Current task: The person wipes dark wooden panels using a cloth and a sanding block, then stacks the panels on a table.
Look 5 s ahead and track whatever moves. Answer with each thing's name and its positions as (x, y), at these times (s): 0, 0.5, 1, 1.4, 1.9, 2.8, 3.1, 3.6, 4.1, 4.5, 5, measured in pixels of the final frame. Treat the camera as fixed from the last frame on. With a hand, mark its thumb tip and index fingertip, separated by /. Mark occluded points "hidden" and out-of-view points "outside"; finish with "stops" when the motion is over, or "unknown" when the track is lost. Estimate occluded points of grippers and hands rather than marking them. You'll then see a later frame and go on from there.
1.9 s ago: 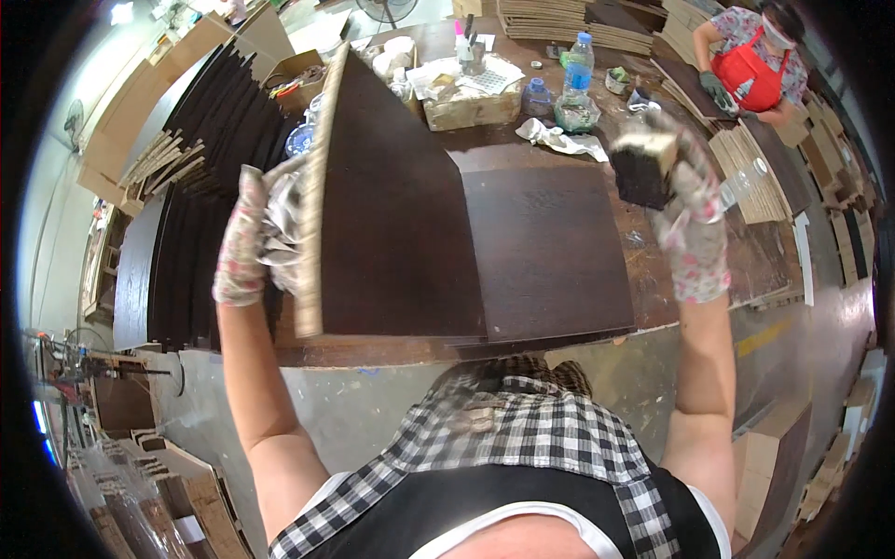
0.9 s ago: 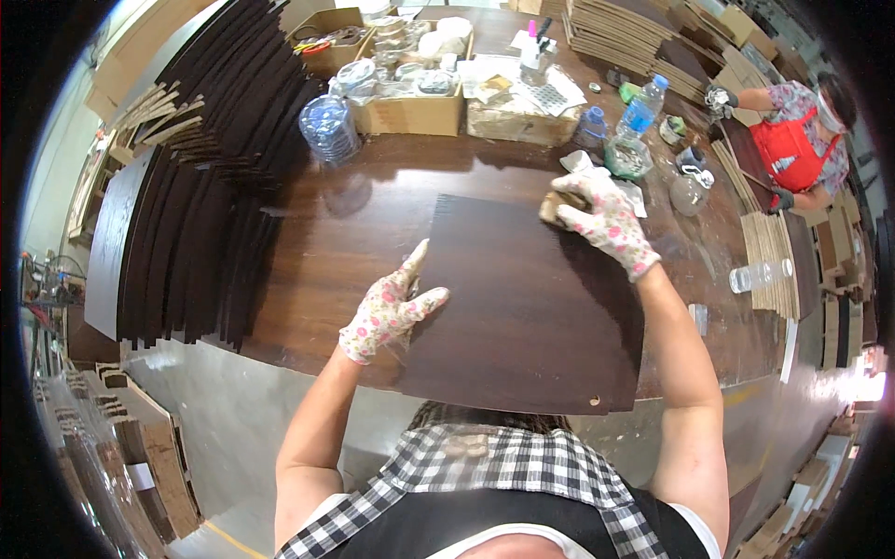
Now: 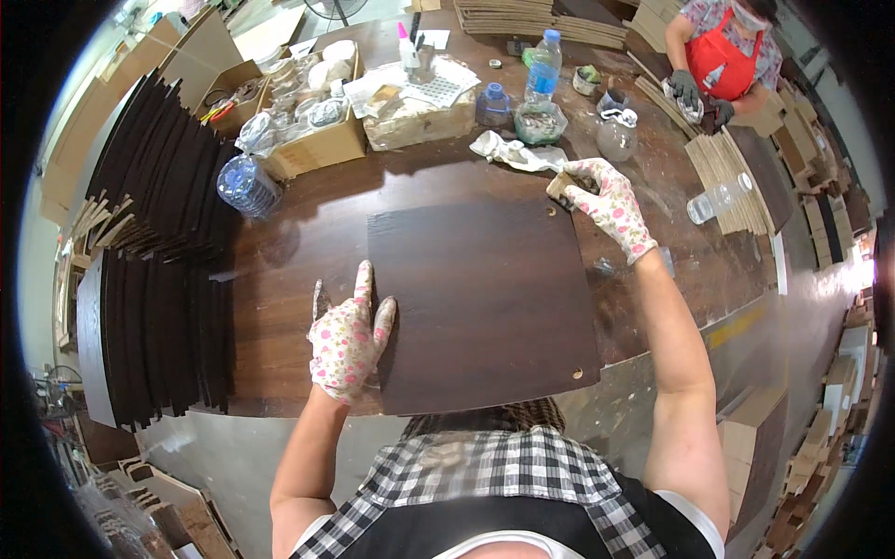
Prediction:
stained white cloth: (320, 307) (332, 300) (372, 362) (385, 354) (378, 352) (367, 357) (358, 335) (325, 375) (279, 338) (411, 250) (417, 347)
sanding block: (562, 189) (604, 398) (515, 407) (399, 411) (463, 402) (501, 407) (391, 412) (386, 164) (350, 444) (605, 309) (650, 323)
dark wooden panel: (482, 305) (491, 309) (468, 323) (471, 312) (473, 318) (461, 314) (432, 315) (461, 300) (442, 312) (451, 332) (470, 316)
left hand: (386, 304)/(365, 261) (378, 297)/(361, 261) (386, 293)/(366, 259) (401, 290)/(383, 252) (392, 289)/(378, 251) (373, 290)/(362, 255) (319, 310)/(313, 288) (284, 355)/(294, 338) (231, 345)/(247, 319) (411, 250)/(417, 218) (410, 422)/(434, 413)
right hand: (570, 190)/(572, 172) (609, 406)/(615, 378) (510, 417)/(522, 389) (409, 424)/(394, 400) (471, 419)/(474, 393) (510, 419)/(516, 392) (408, 416)/(387, 401) (381, 174)/(381, 160) (356, 430)/(344, 413) (626, 313)/(623, 279) (665, 332)/(668, 302)

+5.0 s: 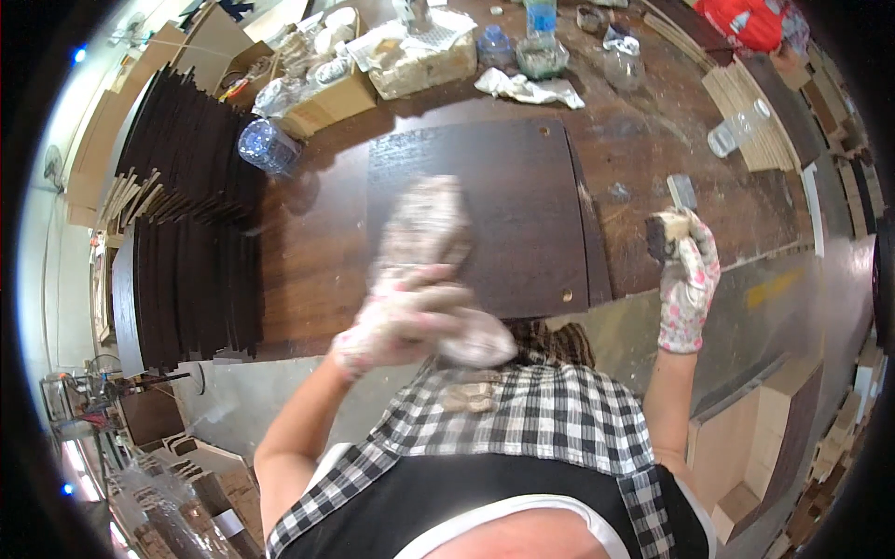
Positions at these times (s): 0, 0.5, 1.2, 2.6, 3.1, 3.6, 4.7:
stained white cloth: (436, 259) (360, 275) (225, 414) (347, 204) (457, 219) (315, 226) (395, 181)
sanding block: (667, 232) (554, 246) (528, 142) (510, 160) (586, 173) (466, 199) (567, 87)
dark wooden panel: (482, 221) (467, 218) (170, 301) (128, 299) stops
left hand: (432, 336)/(454, 323) (341, 226)/(359, 239) (182, 388)/(176, 377) (275, 220)/(292, 183) (453, 235)/(446, 202) (306, 233)/(297, 209) (393, 192)/(377, 167)
right hand: (683, 241)/(683, 211) (568, 250)/(565, 217) (559, 137)/(537, 114) (527, 152)/(516, 130) (602, 173)/(597, 148) (482, 204)/(468, 179) (581, 82)/(573, 67)

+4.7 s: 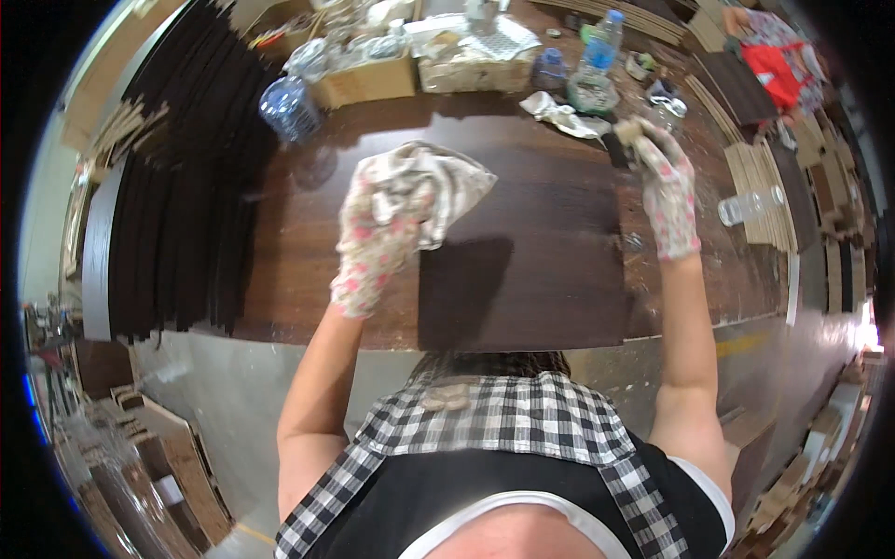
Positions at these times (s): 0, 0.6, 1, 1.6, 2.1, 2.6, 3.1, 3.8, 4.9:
stained white cloth: (431, 189) (649, 283) (519, 283) (520, 285) (519, 285) (455, 286) (330, 285) (401, 224) (402, 296)
sanding block: (624, 141) (693, 239) (453, 136) (619, 151) (630, 329) (629, 376) (396, 357) (674, 341) (630, 275)
left hand: (427, 200)/(414, 168) (647, 287)/(651, 263) (517, 281)/(506, 253) (515, 282)/(502, 253) (507, 274)/(497, 252) (420, 274)/(424, 241) (313, 292)/(290, 257) (373, 221)/(362, 186) (369, 297)/(383, 287)
right hand: (640, 141)/(634, 123) (702, 241)/(704, 221) (462, 142)/(451, 119) (622, 153)/(618, 138) (633, 320)/(635, 300) (631, 382)/(642, 358) (406, 366)/(406, 334) (671, 343)/(694, 334) (637, 282)/(647, 252)

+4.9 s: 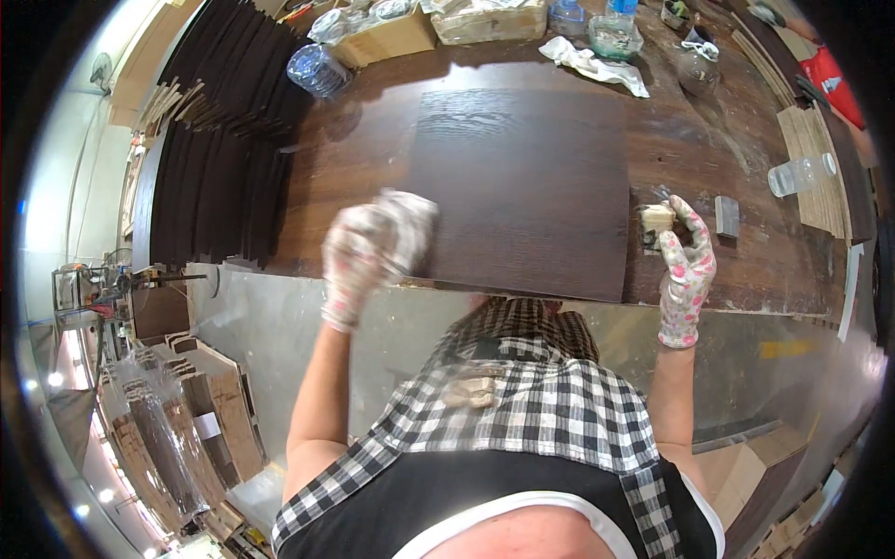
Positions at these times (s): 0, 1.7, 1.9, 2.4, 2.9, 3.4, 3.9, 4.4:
stained white cloth: (401, 232) (440, 184) (430, 187) (455, 208) (454, 210) (446, 200) (628, 203) (468, 202)
sanding block: (656, 226) (483, 283) (660, 280) (696, 237) (569, 295) (712, 303) (714, 300) (702, 210)
dark wooden panel: (520, 189) (535, 179) (534, 179) (547, 192) (557, 197) (560, 198) (521, 187) (545, 191)
left hand: (368, 231)/(383, 223) (441, 177)/(455, 159) (426, 173)/(440, 154) (460, 198)/(466, 179) (463, 195)/(467, 176) (451, 182)/(460, 160) (648, 230)/(654, 210) (460, 185)/(458, 161)
right hand: (663, 235)/(677, 201) (499, 295)/(476, 268) (665, 291)/(673, 262) (709, 238)/(714, 212) (582, 307)/(589, 280) (707, 305)/(730, 294) (726, 308)/(737, 288) (727, 214)/(729, 180)

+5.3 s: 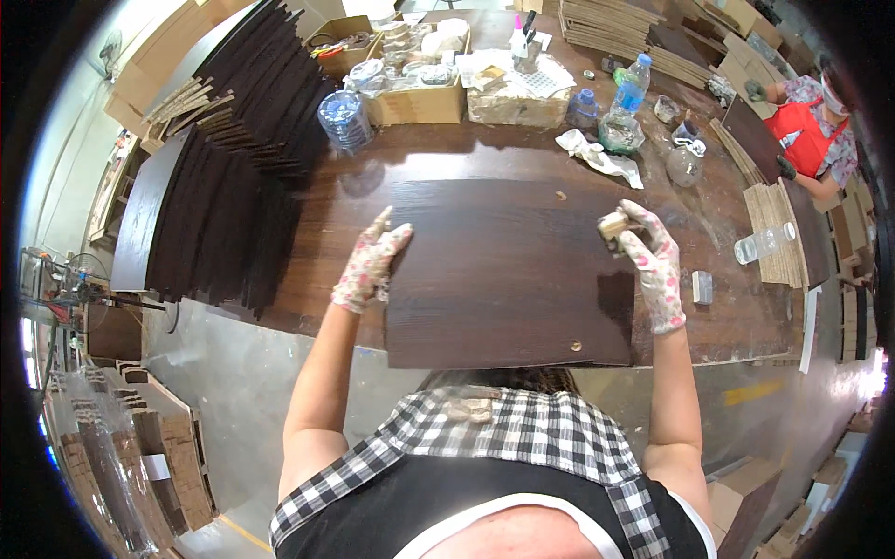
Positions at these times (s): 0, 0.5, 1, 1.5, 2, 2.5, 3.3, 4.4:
stained white cloth: (378, 288) (434, 281) (383, 284) (388, 271) (395, 263) (394, 258) (408, 252) (409, 336)
sanding block: (614, 231) (515, 183) (594, 183) (635, 188) (648, 342) (646, 356) (519, 358) (495, 148)
dark wooden panel: (503, 273) (546, 279) (553, 279) (543, 279) (531, 271) (533, 263) (561, 258) (574, 262)
left hand: (409, 231)/(392, 211) (454, 264)/(442, 229) (460, 257)/(463, 223) (457, 249)/(464, 218) (449, 241)/(458, 214) (450, 233)/(459, 208) (478, 231)/(480, 204) (385, 311)/(386, 296)
right hand: (624, 233)/(625, 203) (519, 189)/(513, 164) (591, 184)/(579, 163) (636, 188)/(634, 169) (653, 339)/(652, 311) (643, 368)/(658, 339) (516, 366)/(537, 339) (489, 158)/(487, 143)

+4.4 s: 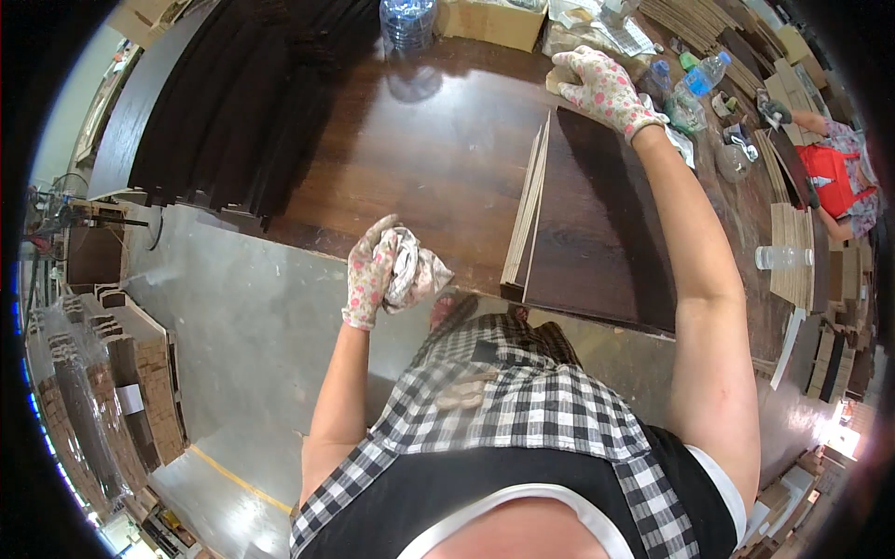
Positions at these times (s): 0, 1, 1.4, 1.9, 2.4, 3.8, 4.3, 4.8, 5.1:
stained white cloth: (414, 268) (458, 202) (492, 188) (540, 166) (501, 225) (360, 274) (118, 240) (125, 211) (119, 229)
sanding block: (559, 80) (542, 314) (590, 330) (679, 334) (674, 319) (687, 227) (656, 160) (593, 160) (492, 211)
dark wooden panel: (601, 224) (601, 224) (601, 224) (539, 211) (509, 199) (492, 176) (122, 112) (142, 102) (142, 102)
left hand: (392, 235)/(395, 218) (425, 156)/(434, 140) (454, 129)/(468, 108) (553, 177)/(565, 132) (514, 241)/(541, 208) (382, 231)/(395, 218) (98, 195)/(108, 170) (107, 179)/(121, 167) (95, 214)/(98, 196)
right hand: (550, 87)/(551, 71) (552, 330)/(557, 300) (593, 337)/(613, 313) (672, 340)/(700, 330) (670, 323)/(692, 309) (697, 242)/(704, 211) (678, 175)/(679, 146) (604, 175)/(608, 137) (502, 227)/(486, 190)

